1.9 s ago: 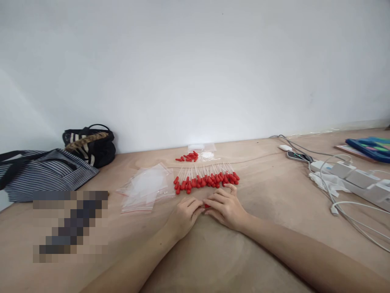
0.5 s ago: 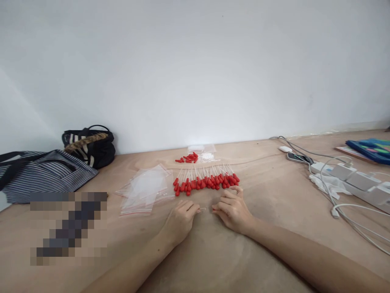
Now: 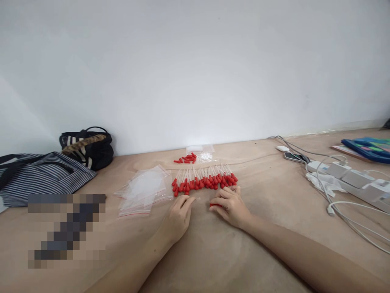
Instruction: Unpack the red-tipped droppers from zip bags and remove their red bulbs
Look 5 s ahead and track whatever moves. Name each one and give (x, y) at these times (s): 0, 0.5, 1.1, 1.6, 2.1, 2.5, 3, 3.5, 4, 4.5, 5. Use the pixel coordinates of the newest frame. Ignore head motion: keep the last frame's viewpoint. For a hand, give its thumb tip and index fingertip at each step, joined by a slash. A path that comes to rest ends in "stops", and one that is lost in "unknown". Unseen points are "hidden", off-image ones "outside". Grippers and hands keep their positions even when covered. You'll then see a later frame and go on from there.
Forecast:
red rubber dropper bulb: (215, 205) (247, 171) (242, 176) stops
clear glass dropper tube: (196, 199) (186, 192) (167, 178) hidden hidden hidden hidden hidden hidden hidden hidden
red rubber dropper bulb: hidden hidden hidden hidden (222, 188) (210, 207) (207, 213) (207, 213) (232, 188) (247, 172) (246, 174)
clear glass dropper tube: hidden hidden hidden hidden (206, 188) (201, 208) (202, 212) (202, 213) (192, 200) (166, 178) (168, 180)
left hand: (190, 206)/(198, 200) (182, 197)/(186, 192) (165, 183)/(166, 183) (178, 189)/(177, 192) (184, 204)/(185, 200) (200, 211)/(202, 210) (198, 213)/(199, 216) (198, 212)/(199, 217) (186, 203)/(192, 201) (164, 182)/(164, 180) (169, 180)/(167, 180)
right hand: (210, 206)/(210, 204) (240, 170)/(239, 170) (238, 174)/(237, 176) (228, 180)/(231, 177) (225, 189)/(221, 187) (207, 211)/(204, 206) (206, 213)/(205, 213) (208, 214)/(205, 214) (227, 184)/(225, 180) (246, 173)/(246, 172) (244, 174)/(244, 176)

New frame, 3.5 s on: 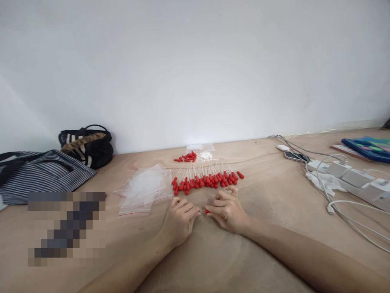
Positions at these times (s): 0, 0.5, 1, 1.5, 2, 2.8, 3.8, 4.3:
red rubber dropper bulb: (207, 212) (232, 187) (248, 171) (246, 173) stops
clear glass dropper tube: (202, 212) (192, 199) (166, 176) (169, 178) hidden hidden hidden hidden
red rubber dropper bulb: hidden hidden hidden hidden (175, 187) (195, 210) (200, 212) (200, 193)
clear glass dropper tube: hidden hidden hidden hidden (179, 174) (202, 211) (204, 214) (209, 199)
left hand: (198, 211)/(199, 216) (187, 202)/(192, 199) (164, 180)/(164, 178) (169, 179)/(167, 179) (176, 177)/(172, 182) (197, 211)/(199, 211) (198, 212)/(197, 220) (199, 212)/(198, 204)
right hand: (208, 212)/(206, 212) (228, 183)/(226, 179) (246, 172)/(246, 171) (245, 173)/(244, 175) (245, 172)/(244, 173) (202, 213)/(201, 209) (206, 213)/(206, 214) (210, 202)/(206, 201)

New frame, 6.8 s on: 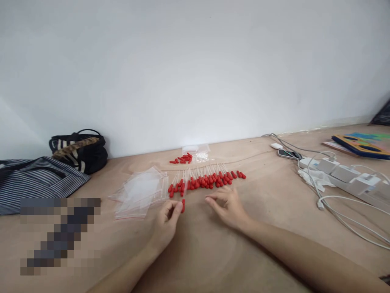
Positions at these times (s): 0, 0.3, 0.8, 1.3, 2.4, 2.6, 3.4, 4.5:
red rubber dropper bulb: (183, 205) (202, 213) (204, 210) (206, 208) (246, 171) (246, 172) hidden hidden
clear glass dropper tube: (184, 190) (207, 192) (200, 205) (200, 208) (160, 181) (162, 182) hidden hidden
red rubber dropper bulb: hidden hidden hidden hidden hidden hidden (172, 192) (206, 208)
clear glass dropper tube: hidden hidden hidden hidden hidden hidden (173, 173) (201, 208)
left hand: (181, 201)/(182, 211) (195, 214)/(195, 212) (197, 209)/(199, 206) (195, 208)/(194, 214) (156, 187)/(160, 183) (159, 186)/(160, 182) (172, 182)/(171, 186) (198, 208)/(197, 212)
right hand: (209, 197)/(207, 199) (203, 205)/(200, 209) (207, 205)/(201, 204) (207, 207)/(204, 208) (241, 168)/(242, 173) (241, 169)/(243, 173) (235, 170)/(234, 173) (206, 207)/(204, 207)

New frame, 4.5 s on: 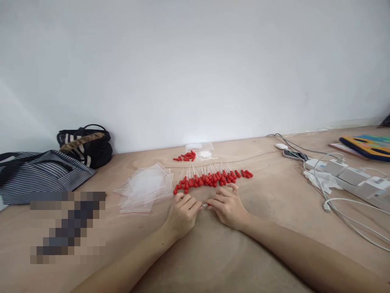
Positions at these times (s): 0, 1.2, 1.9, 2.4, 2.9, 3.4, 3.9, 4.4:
red rubber dropper bulb: (209, 206) (249, 171) hidden hidden hidden hidden hidden hidden
clear glass dropper tube: (204, 205) (171, 179) (166, 180) hidden hidden hidden hidden hidden
red rubber dropper bulb: hidden hidden hidden (179, 188) (209, 201) (207, 208) (224, 195) (248, 169)
clear glass dropper tube: hidden hidden hidden hidden (200, 203) (202, 208) (187, 202) (166, 176)
left hand: (201, 205)/(200, 209) (168, 185)/(172, 183) (166, 181)/(164, 182) (182, 197)/(183, 191) (198, 204)/(199, 202) (201, 207)/(198, 211) (189, 201)/(190, 205) (166, 178)/(166, 179)
right hand: (209, 204)/(207, 205) (249, 167)/(251, 171) (233, 172)/(236, 177) (234, 171)/(233, 176) (208, 206)/(208, 200) (208, 207)/(209, 207) (222, 193)/(223, 196) (245, 167)/(246, 170)

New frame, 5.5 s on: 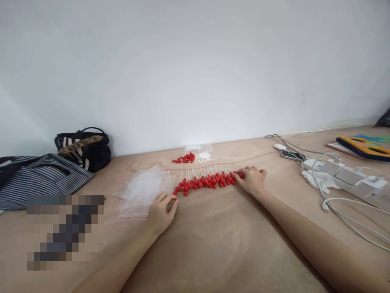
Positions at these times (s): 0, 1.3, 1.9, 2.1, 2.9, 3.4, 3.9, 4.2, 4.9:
red rubber dropper bulb: (175, 191) (205, 207) (217, 197) (242, 174) hidden hidden hidden hidden hidden
clear glass dropper tube: hidden (200, 208) (191, 204) (186, 195) (165, 182) hidden hidden hidden hidden
red rubber dropper bulb: hidden hidden hidden hidden hidden (175, 193) (202, 210) (204, 209) (216, 203)
left hand: (176, 200)/(177, 202) (196, 208)/(198, 209) (188, 205)/(190, 208) (184, 203)/(190, 196) (162, 186)/(162, 184) (170, 190)/(170, 188) (191, 207)/(197, 202) (197, 210)/(199, 209) (189, 206)/(188, 210)
right hand: (235, 174)/(237, 177) (205, 211)/(203, 205) (217, 195)/(217, 198) (234, 172)/(233, 174) (224, 181)/(225, 181) (221, 180)/(218, 178) (211, 208)/(202, 209) (203, 216)/(201, 206) (214, 202)/(214, 205)

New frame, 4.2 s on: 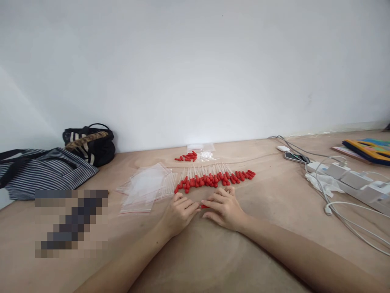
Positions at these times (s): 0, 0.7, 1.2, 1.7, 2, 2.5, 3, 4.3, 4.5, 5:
red rubber dropper bulb: (204, 207) (217, 201) (250, 171) (250, 173) hidden hidden hidden hidden hidden hidden
clear glass dropper tube: (199, 206) (192, 203) (165, 178) (170, 176) hidden hidden hidden hidden hidden hidden
red rubber dropper bulb: hidden hidden hidden hidden (179, 186) (180, 188) (208, 203) (250, 172) (250, 172) hidden
clear glass dropper tube: hidden hidden hidden hidden hidden hidden (201, 203) (175, 183) (166, 180) (168, 179)
left hand: (198, 207)/(200, 207) (190, 203)/(188, 207) (161, 183)/(163, 179) (168, 178)/(167, 176) (175, 187)/(174, 184) (182, 200)/(184, 195) (198, 204)/(199, 205) (172, 190)/(177, 185) (162, 186)/(165, 183) (165, 182)/(163, 181)
right hand: (204, 213)/(201, 203) (215, 200)/(215, 204) (246, 173)/(243, 173) (249, 174)/(248, 174) (234, 175)/(236, 176) (231, 178)/(229, 178) (208, 206)/(206, 201) (244, 170)/(244, 172) (245, 171)/(247, 172) (228, 178)/(230, 179)

